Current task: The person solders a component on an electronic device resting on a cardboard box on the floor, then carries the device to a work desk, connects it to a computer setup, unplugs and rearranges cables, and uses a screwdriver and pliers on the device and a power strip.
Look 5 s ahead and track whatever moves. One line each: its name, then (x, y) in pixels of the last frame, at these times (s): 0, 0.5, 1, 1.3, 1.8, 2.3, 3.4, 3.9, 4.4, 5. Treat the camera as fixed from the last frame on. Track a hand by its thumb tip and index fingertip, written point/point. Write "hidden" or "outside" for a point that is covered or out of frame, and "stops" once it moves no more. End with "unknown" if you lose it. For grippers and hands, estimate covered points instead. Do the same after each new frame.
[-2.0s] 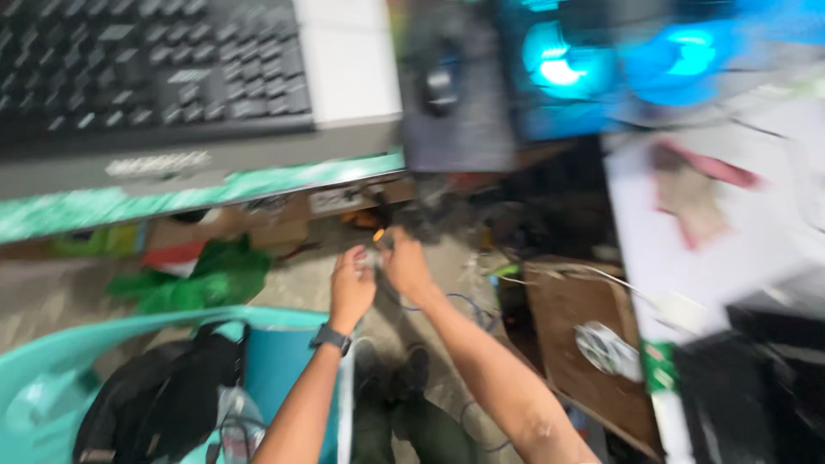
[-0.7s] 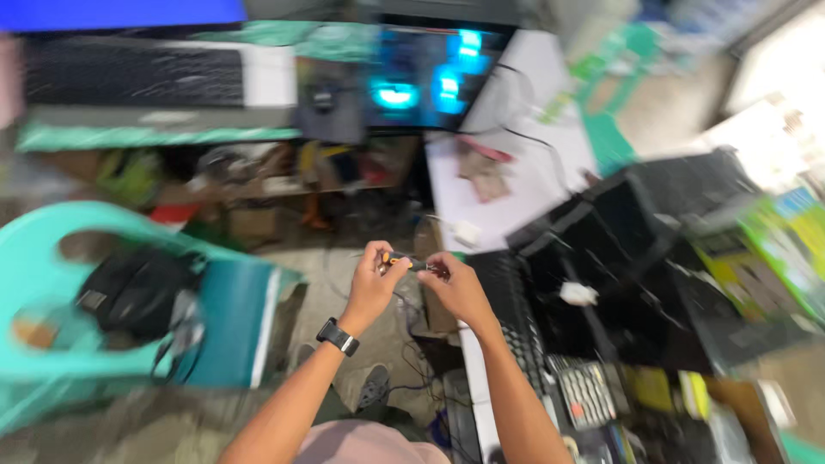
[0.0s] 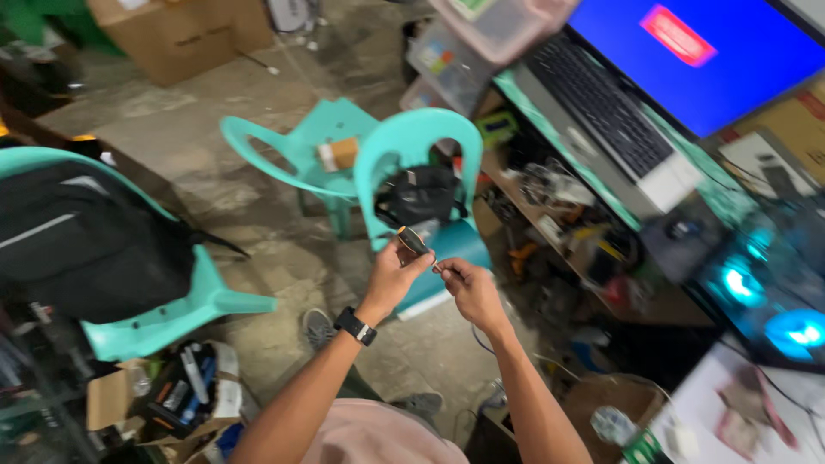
black and orange screwdriver: (416, 245) (271, 157) (248, 143) (252, 125) (273, 119) (237, 104) outside outside outside outside
small brown cardboard box: (339, 155) (339, 155) (339, 155) (339, 155) (349, 166) (295, 110) outside outside outside hidden
left hand: (429, 255)/(421, 243) (280, 173)/(277, 165) (249, 144)/(251, 150) (249, 127)/(259, 137) (272, 121)/(279, 130) (250, 97)/(253, 111) outside outside outside outside
right hand: (444, 274)/(438, 272) (309, 185)/(312, 184) (300, 150)/(301, 152) (294, 154)/(303, 157) (310, 178)/(313, 175) (283, 127)/(295, 128) (12, 138)/(6, 131) (19, 35)/(17, 29) outside outside

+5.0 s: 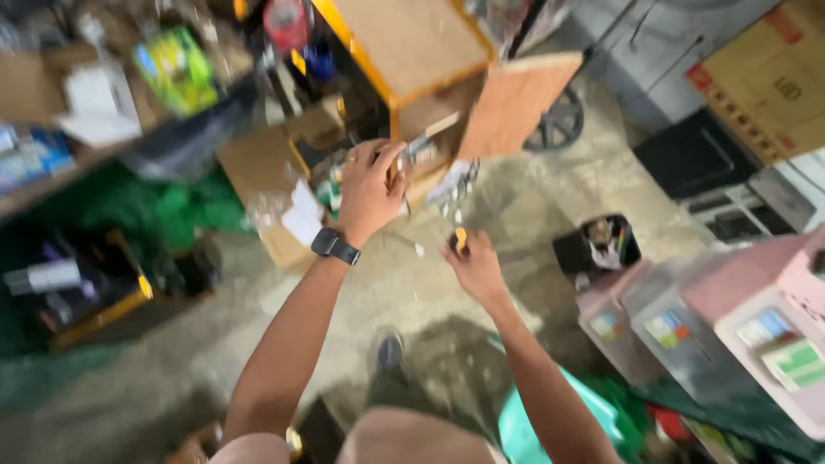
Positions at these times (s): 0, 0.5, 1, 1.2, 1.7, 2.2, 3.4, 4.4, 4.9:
black and orange screwdriver: (459, 241) (489, 246) (504, 246) (496, 242) (467, 237) (458, 230) (360, 173) (158, 153) (127, 144)
left hand: (400, 180)/(403, 150) (399, 124)/(409, 92) (393, 131)/(411, 92) (389, 134)/(413, 93) (366, 130)/(398, 101) (373, 135)/(401, 100) (329, 175)/(335, 152) (167, 156)/(159, 149) (132, 143)/(115, 132)
right hand: (444, 252)/(457, 249) (475, 244)/(484, 237) (489, 242)/(498, 235) (481, 238)/(490, 231) (453, 239)/(460, 229) (443, 233)/(450, 224) (351, 183)/(353, 173) (187, 134)/(187, 126) (129, 123)/(110, 95)

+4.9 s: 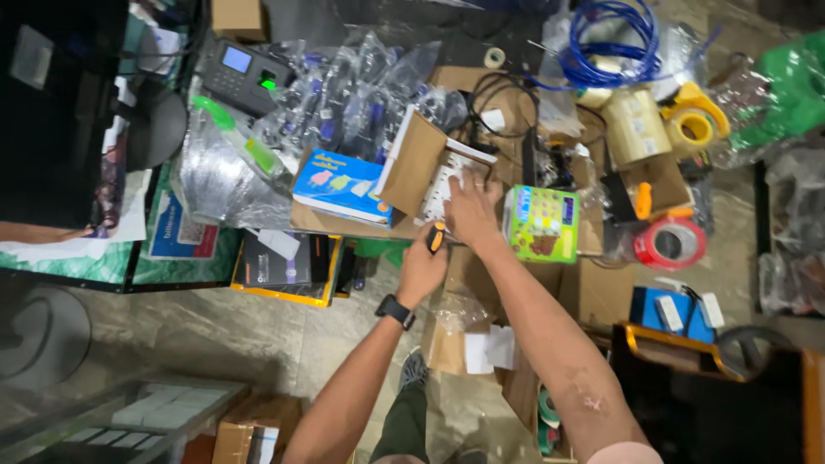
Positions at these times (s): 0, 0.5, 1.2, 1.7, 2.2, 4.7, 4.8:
black and orange screwdriver: (436, 237) (432, 251) (520, 362) (569, 462) outside hidden outside
white power strip: hidden hidden (570, 367) outside outside outside outside
left hand: (442, 242)/(435, 218) (438, 258)/(438, 236) (535, 372)/(530, 374) outside outside unknown
right hand: (445, 203)/(453, 173) (456, 210)/(466, 188) (571, 366)/(590, 340) (592, 461)/(604, 441) outside outside outside

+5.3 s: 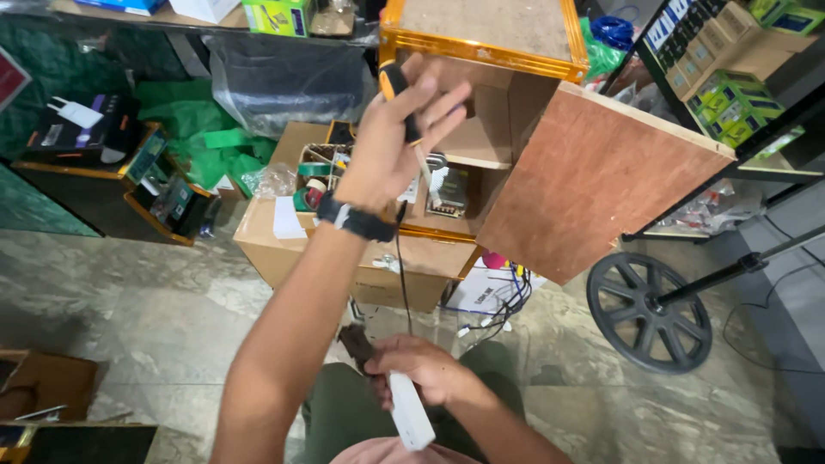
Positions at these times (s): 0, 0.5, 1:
black and orange screwdriver: (409, 126) (263, 256) (272, 241)
white power strip: (409, 410) (343, 326) (326, 310)
black and white handled pliers: (353, 333) (300, 245) (280, 228)
left hand: (420, 88)/(417, 58) (287, 240)/(288, 249) (291, 223)/(291, 226)
right hand: (374, 361)/(378, 368) (315, 291)/(318, 299) (320, 298)/(319, 283)

